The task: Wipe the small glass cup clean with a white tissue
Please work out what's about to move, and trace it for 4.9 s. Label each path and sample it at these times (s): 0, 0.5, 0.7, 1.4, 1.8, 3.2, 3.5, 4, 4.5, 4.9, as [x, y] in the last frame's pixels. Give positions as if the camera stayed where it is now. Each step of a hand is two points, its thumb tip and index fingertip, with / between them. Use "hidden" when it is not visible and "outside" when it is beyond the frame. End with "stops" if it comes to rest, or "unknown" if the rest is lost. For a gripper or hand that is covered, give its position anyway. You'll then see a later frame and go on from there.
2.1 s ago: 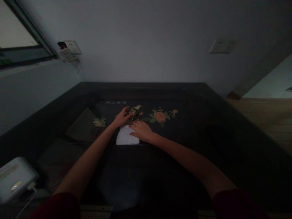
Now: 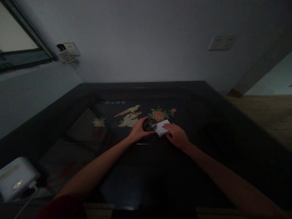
white tissue: [162, 128] [163, 129] [163, 130] [167, 128] [162, 111] [154, 122] [154, 125] [153, 126] [155, 126] [152, 127]
left hand: [153, 133]/[149, 117] [154, 134]/[151, 118] [154, 134]/[151, 118] [153, 134]/[149, 118] [154, 131]/[147, 114] [150, 123]/[148, 115] [147, 119]/[150, 115] stops
right hand: [167, 133]/[163, 127] [171, 134]/[163, 128] [171, 134]/[163, 127] [176, 125]/[168, 121] [170, 113]/[161, 107] [156, 130]/[150, 127] [154, 132]/[149, 130] [152, 133]/[148, 129] [155, 133]/[149, 128] [150, 135]/[147, 135]

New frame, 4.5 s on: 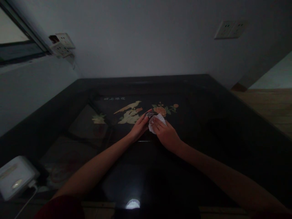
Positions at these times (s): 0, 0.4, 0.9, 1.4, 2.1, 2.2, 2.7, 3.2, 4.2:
right hand: [157, 130]/[150, 125] [152, 133]/[149, 132] [156, 128]/[151, 123] [155, 132]/[147, 126] [156, 128]/[151, 124] [156, 127]/[151, 124] [158, 127]/[148, 122] [160, 127]/[150, 123] [155, 132]/[148, 128]

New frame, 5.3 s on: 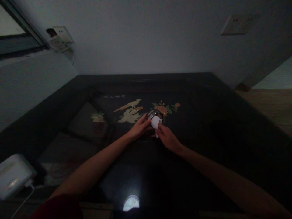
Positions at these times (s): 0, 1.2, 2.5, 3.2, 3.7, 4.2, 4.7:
right hand: [155, 130]/[148, 126] [156, 130]/[147, 125] [157, 127]/[151, 127] [159, 127]/[153, 123] [155, 128]/[150, 127] [160, 125]/[154, 123] [157, 130]/[149, 128]

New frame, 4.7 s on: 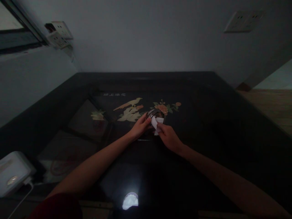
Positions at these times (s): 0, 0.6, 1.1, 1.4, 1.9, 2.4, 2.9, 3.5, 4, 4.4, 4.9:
white tissue: [157, 124] [157, 119] [158, 122] [158, 124] [158, 121] [158, 122] [157, 123] [159, 121] [156, 124] [158, 119] [159, 118]
left hand: [152, 118]/[154, 114] [148, 114]/[152, 113] [150, 117]/[154, 113] [152, 120]/[154, 114] [151, 118]/[153, 113] [152, 119]/[154, 113] [152, 119]/[153, 113] [152, 118]/[153, 113] [152, 119]/[153, 113] [150, 117]/[152, 112] [154, 126]/[154, 114]
right hand: [157, 130]/[150, 127] [161, 127]/[149, 122] [160, 128]/[151, 123] [156, 129]/[149, 123] [161, 127]/[151, 122] [161, 130]/[150, 124] [157, 131]/[148, 125] [160, 127]/[152, 122] [156, 130]/[150, 128] [162, 126]/[151, 121] [163, 125]/[152, 121]

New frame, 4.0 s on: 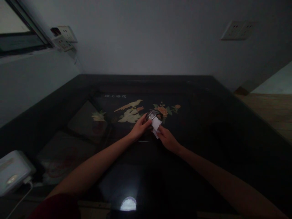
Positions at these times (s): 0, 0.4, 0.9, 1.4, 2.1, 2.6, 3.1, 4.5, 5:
white tissue: [156, 125] [158, 121] stops
left hand: [153, 120]/[153, 114] [151, 118]/[153, 114] [155, 127]/[155, 115] [156, 128]/[154, 120] [148, 115]/[153, 116] [149, 116]/[154, 117] [150, 117]/[154, 117] [147, 114]/[153, 115] [147, 114]/[153, 115]
right hand: [156, 131]/[150, 129] [162, 127]/[151, 123] [162, 126]/[152, 122] [163, 127]/[152, 121] [159, 128]/[150, 122] [159, 129]/[150, 122] [158, 130]/[149, 125] [159, 128]/[149, 122] [161, 128]/[151, 123]

